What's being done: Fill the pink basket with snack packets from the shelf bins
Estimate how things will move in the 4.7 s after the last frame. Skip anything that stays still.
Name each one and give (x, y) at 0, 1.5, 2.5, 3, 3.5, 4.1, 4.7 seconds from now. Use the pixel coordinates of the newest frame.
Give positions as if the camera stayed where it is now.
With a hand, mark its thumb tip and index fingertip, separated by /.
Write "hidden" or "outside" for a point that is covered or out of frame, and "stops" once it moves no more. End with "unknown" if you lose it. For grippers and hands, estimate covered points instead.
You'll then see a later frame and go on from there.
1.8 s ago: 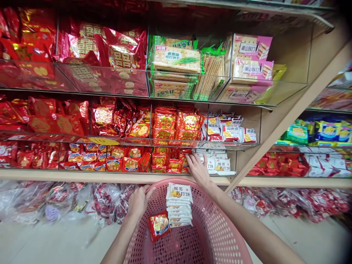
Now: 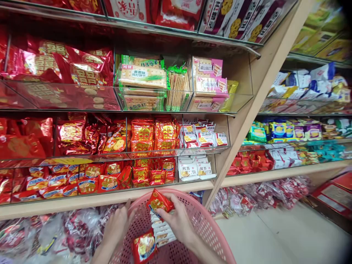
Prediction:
pink plastic basket: (171, 236) outside stops
red snack packet with blue label: (145, 247) (146, 253) (148, 250) (151, 245) (144, 250) (136, 250) outside
red and gold snack packet: (160, 202) hidden hidden hidden hidden hidden (144, 251)
left hand: (132, 209)/(129, 203) outside/(145, 226) outside/(145, 221) outside/(145, 220) outside/(137, 222) outside/(125, 220) outside/(138, 243)
right hand: (157, 209)/(159, 198) outside outside outside outside (150, 255)/(150, 260) outside

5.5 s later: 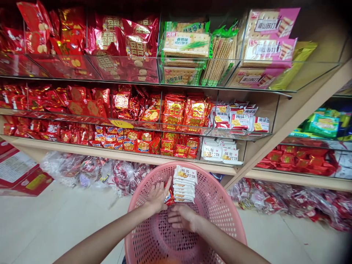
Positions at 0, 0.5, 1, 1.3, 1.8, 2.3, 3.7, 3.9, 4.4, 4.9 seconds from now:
pink plastic basket: (184, 222) (184, 222) (184, 222) (184, 222) (182, 215) (181, 206) (183, 196) (183, 198) (180, 203) (180, 211)
left hand: (163, 207)/(170, 178) (161, 205)/(171, 178) (162, 207)/(170, 178) (155, 185)/(162, 173) (156, 172)/(155, 167) (152, 176)/(153, 168) stops
right hand: (171, 209)/(171, 211) (171, 208)/(170, 208) (170, 207)/(168, 208) (170, 207)/(168, 209) (167, 211)/(167, 209) (176, 182)/(177, 187) (201, 166)/(198, 169) (201, 167)/(198, 169) (189, 180)/(188, 170) (190, 181)/(188, 174)

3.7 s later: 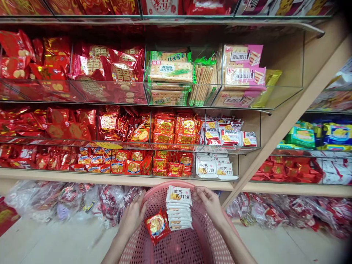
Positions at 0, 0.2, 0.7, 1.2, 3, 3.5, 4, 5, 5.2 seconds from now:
pink plastic basket: (180, 231) (180, 234) (177, 241) (177, 253) (184, 231) stops
red and gold snack packet: hidden hidden (186, 160) (186, 160) (187, 160) (183, 163) (223, 194) (219, 199) (217, 200)
left hand: (144, 202)/(145, 191) (145, 201)/(145, 191) (145, 202)/(145, 191) (146, 202)/(146, 191) (164, 247)/(162, 223) (156, 242)/(158, 212) (186, 176)/(187, 163) (188, 172)/(189, 155) (190, 172)/(189, 155)
right hand: (197, 188)/(194, 190) (198, 189)/(195, 190) (186, 206)/(185, 192) (187, 205)/(184, 196) (184, 167)/(181, 168) (194, 164)/(190, 166) (238, 199)/(233, 198) (233, 206)/(228, 206) (231, 207)/(225, 204)

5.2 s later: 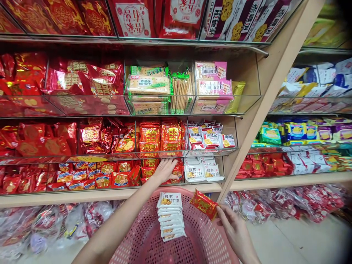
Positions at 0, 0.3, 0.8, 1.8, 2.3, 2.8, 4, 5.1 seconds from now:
red and gold snack packet: (204, 204) (201, 206) (201, 208) (196, 209) (167, 211) (158, 172) hidden hidden
left hand: (179, 179)/(177, 161) (179, 177)/(179, 162) (182, 180)/(181, 161) (177, 197)/(178, 179) (165, 212)/(171, 202) (154, 173)/(156, 165) (148, 171)/(151, 166) (146, 175)/(150, 165)
right hand: (217, 209)/(213, 207) (214, 211)/(210, 208) (214, 212)/(209, 211) (208, 215)/(203, 212) (183, 206)/(177, 203) (172, 177)/(166, 168) (174, 177)/(168, 168) (173, 180)/(169, 169)

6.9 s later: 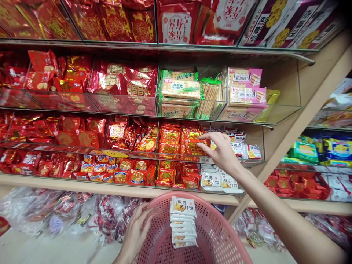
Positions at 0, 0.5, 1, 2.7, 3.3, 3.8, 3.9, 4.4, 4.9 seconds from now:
pink plastic basket: (184, 236) (184, 236) (184, 236) outside hidden hidden hidden (186, 243) (185, 238)
red and gold snack packet: (194, 145) (182, 224) (182, 251) (165, 244) (168, 236) (176, 235) (177, 235) (169, 236) (169, 236)
left hand: (151, 217)/(155, 210) (151, 214)/(154, 201) (171, 259)/(182, 227) (160, 255)/(160, 229) (162, 247)/(165, 223) (169, 247)/(175, 224) (170, 251)/(176, 224) (150, 199)/(150, 191) (143, 213)/(145, 201)
right hand: (199, 144)/(200, 142) (185, 212)/(185, 208) (177, 231)/(177, 231) (230, 246)/(226, 240) unknown

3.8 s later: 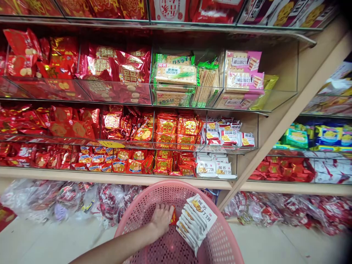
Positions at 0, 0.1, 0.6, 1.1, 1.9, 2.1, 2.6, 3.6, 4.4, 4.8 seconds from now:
pink plastic basket: hidden hidden (181, 222) (180, 218) (180, 224) (180, 229) (178, 235) (181, 218) (180, 211) (181, 212)
red and gold snack packet: (173, 217) (173, 217) (164, 216) (164, 216) (164, 216) (164, 216) (164, 216) hidden hidden hidden
red and gold snack packet: hidden hidden (188, 127) (186, 127) (191, 127) (180, 161) (164, 214) stops
left hand: (167, 228)/(172, 208) (168, 231)/(173, 208) (148, 187)/(147, 180) (142, 199)/(143, 189) (143, 200)/(143, 189) (143, 200)/(144, 189) (143, 201)/(144, 190) (142, 201)/(142, 190) stops

